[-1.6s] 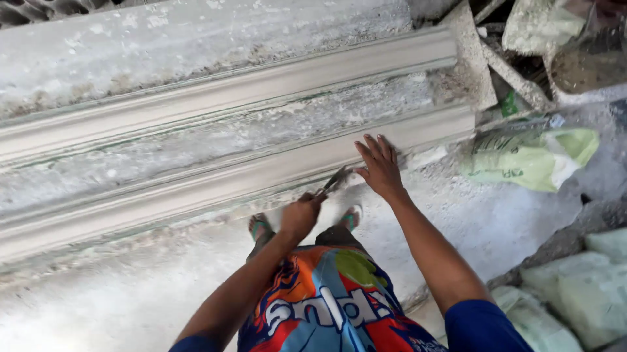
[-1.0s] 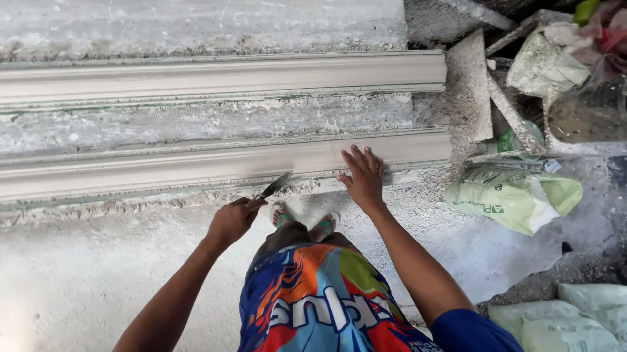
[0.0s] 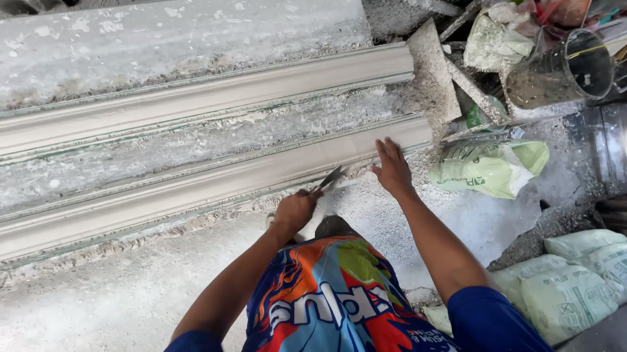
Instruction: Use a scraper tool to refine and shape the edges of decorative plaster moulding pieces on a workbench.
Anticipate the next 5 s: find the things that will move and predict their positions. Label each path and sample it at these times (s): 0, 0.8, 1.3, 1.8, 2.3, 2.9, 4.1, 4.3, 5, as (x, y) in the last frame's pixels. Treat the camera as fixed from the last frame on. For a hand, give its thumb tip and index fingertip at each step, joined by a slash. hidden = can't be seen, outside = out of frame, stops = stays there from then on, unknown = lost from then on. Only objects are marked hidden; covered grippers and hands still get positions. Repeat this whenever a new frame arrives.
metal scraper with purple handle: (322, 186) (327, 180) (322, 182) (339, 177) (333, 179) (331, 181) (336, 190) (366, 175) (348, 182)
left hand: (312, 200)/(321, 193) (321, 196)/(326, 189) (314, 199)/(321, 191) (332, 191)/(340, 186) (326, 193)/(333, 187) (323, 194)/(331, 189) (323, 199)/(333, 190) (356, 182)/(364, 175) (340, 196)/(346, 184)
right hand: (372, 168)/(377, 141) (375, 166)/(374, 141) (380, 165)/(376, 141) (382, 164)/(378, 139) (385, 161)/(379, 137) (388, 160)/(381, 137) (391, 158)/(383, 138) stops

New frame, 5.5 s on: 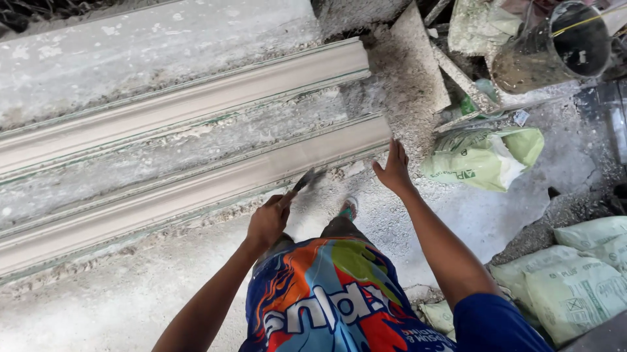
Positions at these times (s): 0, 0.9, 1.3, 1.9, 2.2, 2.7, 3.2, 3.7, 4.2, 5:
metal scraper with purple handle: (295, 191) (321, 181) (330, 181) (350, 173) (351, 173) (287, 130) (288, 143) (267, 203) (153, 342) outside
left hand: (287, 207)/(294, 193) (315, 197)/(321, 188) (327, 196)/(332, 187) (346, 187)/(350, 182) (346, 185)/(354, 178) (283, 143)/(278, 137) (284, 155)/(280, 149) (272, 215)/(263, 207) (172, 349)/(147, 343) outside
right hand: (373, 162)/(390, 137) (373, 164)/(359, 169) (383, 161)/(367, 163) (379, 165)/(367, 166) (370, 170)/(367, 171) (375, 157)/(362, 155) (376, 165)/(372, 173) (365, 219)/(364, 216) (243, 267)/(247, 268) outside/(74, 349)

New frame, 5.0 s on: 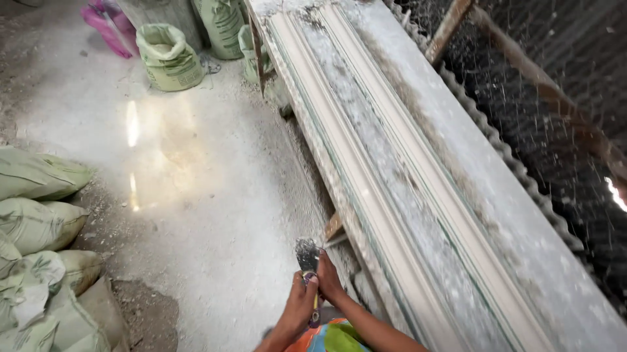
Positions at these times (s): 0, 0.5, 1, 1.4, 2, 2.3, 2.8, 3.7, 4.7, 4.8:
metal scraper with purple handle: (310, 274) (282, 188) (276, 101) (306, 62) (320, 45) (311, 35) (305, 30) (302, 23) (293, 18) (294, 19)
left hand: (314, 279)/(318, 280) (282, 187)/(283, 188) (279, 106)/(280, 111) (299, 47)/(301, 57) (312, 47)/(312, 47) (302, 35)/(302, 38) (298, 30)/(300, 33) (295, 23)/(298, 24) (290, 16)/(296, 23) (291, 16)/(297, 21)
right hand: (321, 259)/(318, 249) (296, 170)/(297, 173) (289, 92)/(286, 96) (299, 70)/(309, 63) (320, 39)/(322, 43) (311, 28)/(314, 33) (304, 24)/(307, 27) (300, 18)/(304, 21) (313, 63)/(324, 63) (314, 61)/(324, 62)

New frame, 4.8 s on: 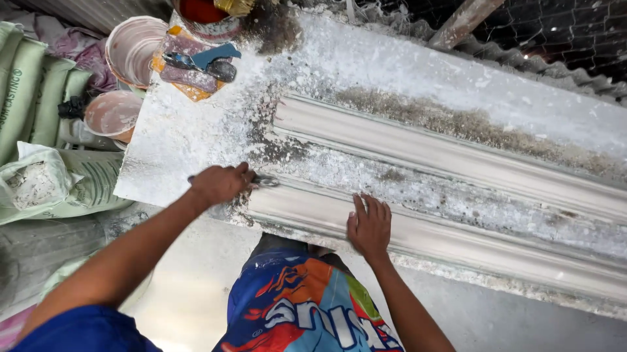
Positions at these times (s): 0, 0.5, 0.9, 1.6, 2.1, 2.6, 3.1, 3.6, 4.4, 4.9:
metal scraper with purple handle: (247, 181) (236, 171) (217, 169) (234, 172) (227, 166) (261, 176) (289, 184) (325, 197) (330, 189) (329, 189)
left hand: (243, 185)/(247, 176) (230, 174)/(234, 169) (210, 171)/(219, 167) (227, 173)/(235, 173) (223, 167)/(231, 167) (260, 179)/(264, 176) (285, 188)/(289, 185) (322, 200)/(326, 194) (334, 198)/(331, 190) (327, 194)/(329, 187)
right hand: (352, 212)/(354, 195) (346, 214)/(347, 197) (367, 206)/(371, 196) (369, 211)/(371, 200) (369, 212)/(370, 201) (369, 213)/(369, 200) (372, 214)/(371, 201) (371, 216)/(370, 203) (408, 227)/(410, 213) (452, 232)/(453, 222)

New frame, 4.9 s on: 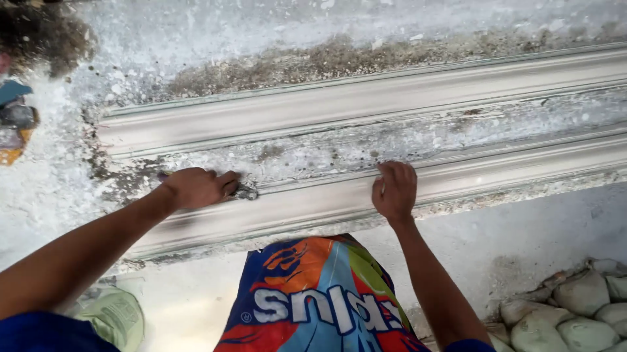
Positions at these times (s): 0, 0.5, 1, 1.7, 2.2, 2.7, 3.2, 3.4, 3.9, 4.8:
metal scraper with purple handle: (225, 189) (268, 183) (322, 178) (383, 177) (397, 177) (403, 176) (425, 165) (424, 162) (429, 161) (450, 170)
left hand: (223, 196)/(227, 186) (271, 190)/(268, 184) (328, 188)/(322, 178) (390, 183)/(383, 174) (407, 184)/(397, 174) (411, 182)/(399, 173) (433, 170)/(418, 163) (433, 169)/(419, 161) (432, 166)/(428, 158) (455, 172)/(451, 162)
right hand: (379, 177)/(377, 166) (378, 176)/(375, 165) (386, 179)/(381, 166) (442, 175)/(461, 160) (436, 184)/(456, 164) (432, 187)/(445, 167) (433, 183)/(454, 165) (462, 177)/(474, 158) (468, 161)/(466, 150) (472, 176)/(465, 164)

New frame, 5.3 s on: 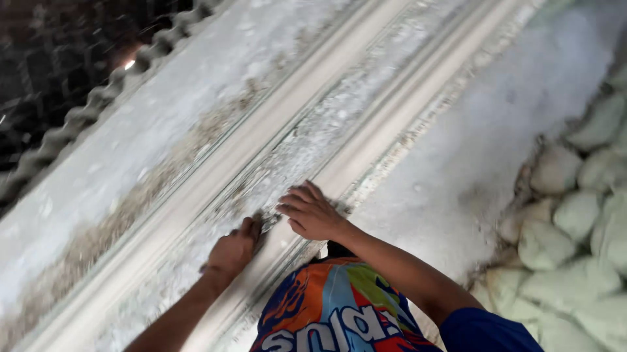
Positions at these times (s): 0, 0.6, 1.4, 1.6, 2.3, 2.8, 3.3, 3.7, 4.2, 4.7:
metal scraper with purple handle: (253, 232) (243, 224) (328, 191) (336, 205) (290, 223) (263, 239) (286, 219) (291, 212) (293, 209) (287, 214)
left hand: (251, 243)/(257, 227) (247, 234)/(247, 219) (329, 202)/(328, 183) (342, 221)/(339, 201) (289, 231)/(285, 224) (257, 247)/(264, 233) (291, 223)/(289, 213) (298, 220)/(294, 207) (274, 232)/(299, 189) (291, 219)/(289, 207)
right hand: (288, 219)/(281, 209) (290, 220)/(291, 218) (357, 187)/(376, 195) (359, 187)/(358, 184) (347, 179)/(338, 173) stops

